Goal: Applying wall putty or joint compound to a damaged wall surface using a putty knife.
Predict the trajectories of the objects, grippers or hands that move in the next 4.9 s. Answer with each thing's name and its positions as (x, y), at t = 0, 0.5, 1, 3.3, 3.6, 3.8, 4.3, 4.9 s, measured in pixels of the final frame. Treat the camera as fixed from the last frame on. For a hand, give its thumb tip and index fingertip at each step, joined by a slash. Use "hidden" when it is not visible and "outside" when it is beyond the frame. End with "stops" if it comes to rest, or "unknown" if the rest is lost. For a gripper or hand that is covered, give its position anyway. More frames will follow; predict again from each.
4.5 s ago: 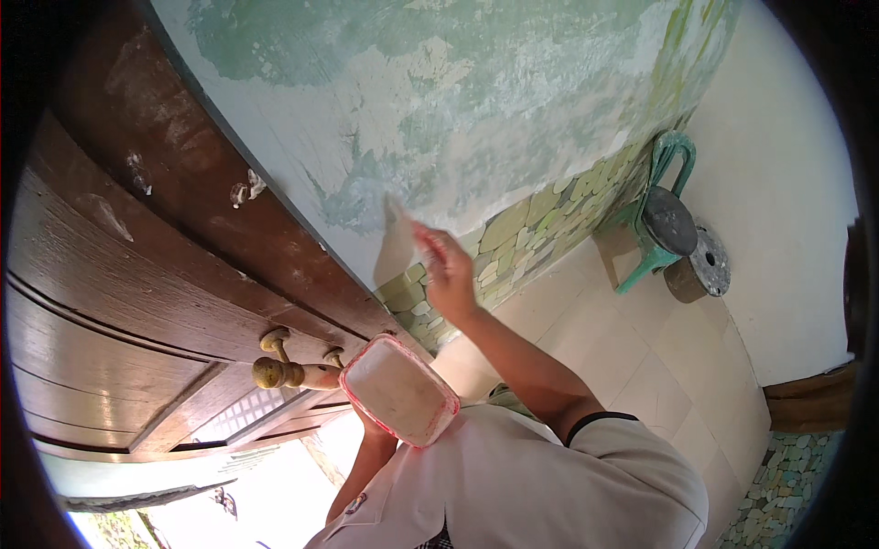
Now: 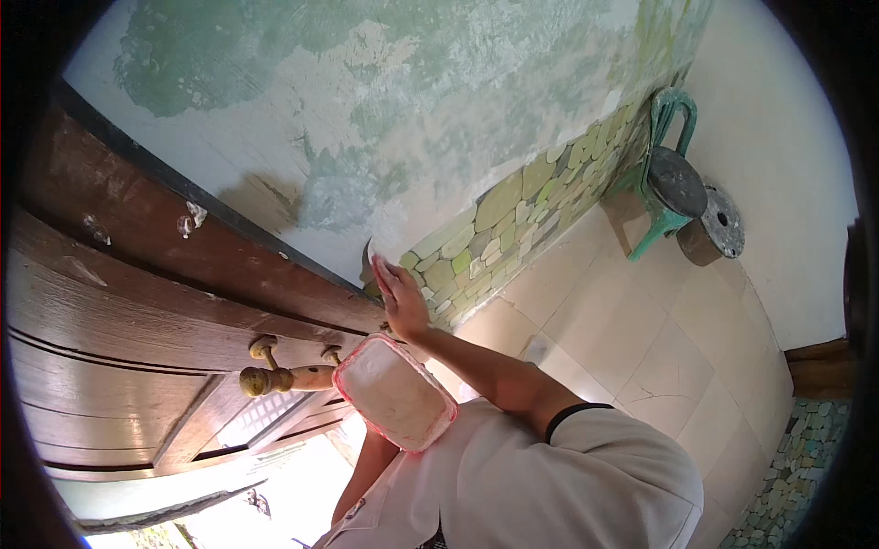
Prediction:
red putty scraper: (375, 259) (384, 240) (361, 222) (346, 244) (471, 177) (404, 209) (485, 166) (513, 118)
right hand: (388, 284)/(380, 257) (409, 260)/(400, 241) (380, 253)/(371, 222) (373, 258)/(353, 231) (472, 204)/(468, 175) (420, 237)/(408, 215) (481, 191)/(474, 168) (503, 144)/(499, 121)

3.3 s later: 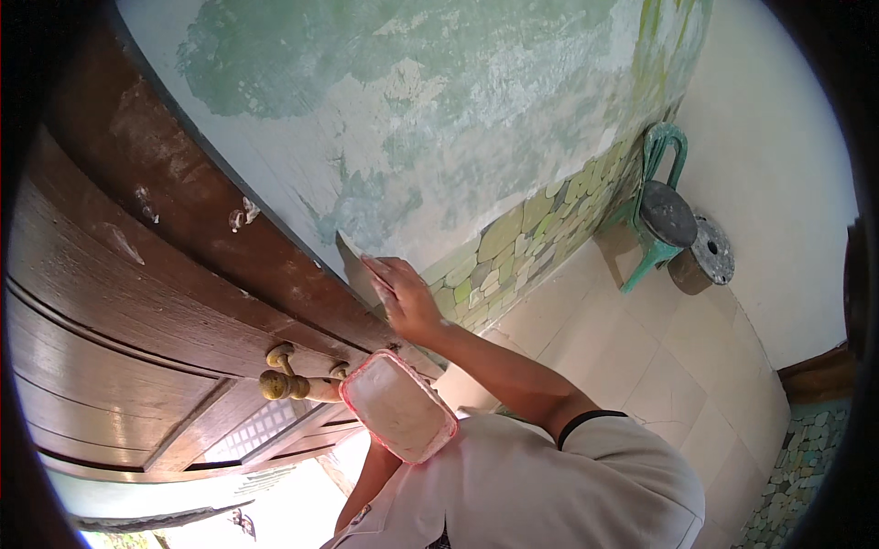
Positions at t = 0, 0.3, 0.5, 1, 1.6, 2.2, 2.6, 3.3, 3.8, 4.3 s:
red putty scraper: (364, 264) (479, 208) (416, 236) (491, 199) (519, 155) (508, 148) (404, 224) (400, 266) (491, 223) (497, 224)
right hand: (388, 279)/(372, 252) (478, 234)/(476, 207) (430, 263)/(420, 242) (486, 223)/(481, 200) (509, 179)/(507, 157) (500, 178)/(499, 152) (428, 237)/(417, 218) (422, 278)/(415, 260) (487, 247)/(485, 227) (490, 245)/(495, 225)

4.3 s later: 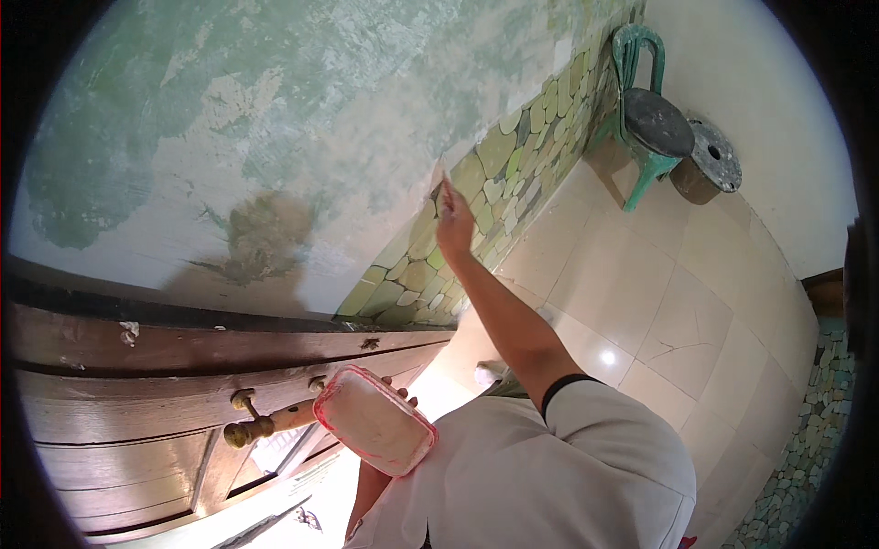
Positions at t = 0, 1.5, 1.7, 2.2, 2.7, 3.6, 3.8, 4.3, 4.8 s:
red putty scraper: (444, 183) (412, 221) (444, 170) (437, 193) (440, 184) (422, 207) (428, 183) (407, 190) (351, 221)
right hand: (442, 208)/(441, 184) (432, 235)/(420, 216) (450, 197)/(444, 177) (430, 225)/(425, 198) (438, 213)/(433, 191) (435, 226)/(425, 208) (431, 214)/(424, 189) (410, 226)/(404, 201) (376, 250)/(361, 226)

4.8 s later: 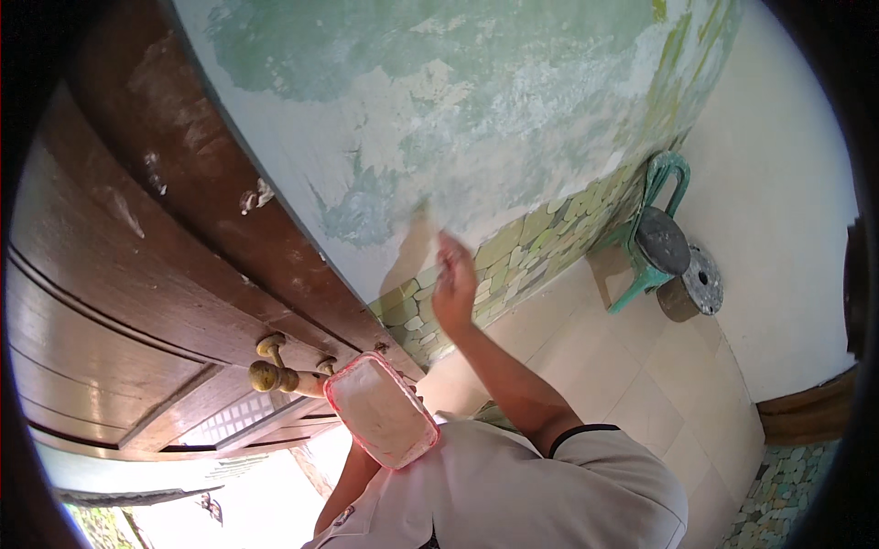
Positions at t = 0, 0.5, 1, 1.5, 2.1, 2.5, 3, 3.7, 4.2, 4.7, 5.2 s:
red putty scraper: (437, 229) (429, 217) (390, 227) (397, 210) (447, 252) (449, 302) (427, 257) (407, 256) (423, 247) (436, 227) (474, 283)
red rectangular putty tub: (382, 410) (382, 407) (386, 402) (387, 398) (395, 400) (394, 405) (391, 411) (393, 411) (391, 409) (388, 409) (400, 403)
left hand: (357, 392)/(394, 375) (353, 390)/(392, 374) (359, 380)/(396, 365) (356, 382)/(384, 362) (355, 381)/(381, 360) (358, 385)/(384, 369) (363, 392)/(387, 379) (371, 390)/(397, 379) (369, 392)/(390, 378) (360, 388)/(383, 371) (351, 395)/(379, 372)
right hand: (445, 262)/(445, 237) (444, 249)/(437, 219) (423, 254)/(409, 227) (418, 233)/(412, 210) (461, 265)/(449, 252) (460, 312)/(454, 297) (427, 286)/(424, 260) (412, 283)/(410, 253) (428, 281)/(425, 252) (439, 263)/(433, 231) (494, 284)/(486, 271)

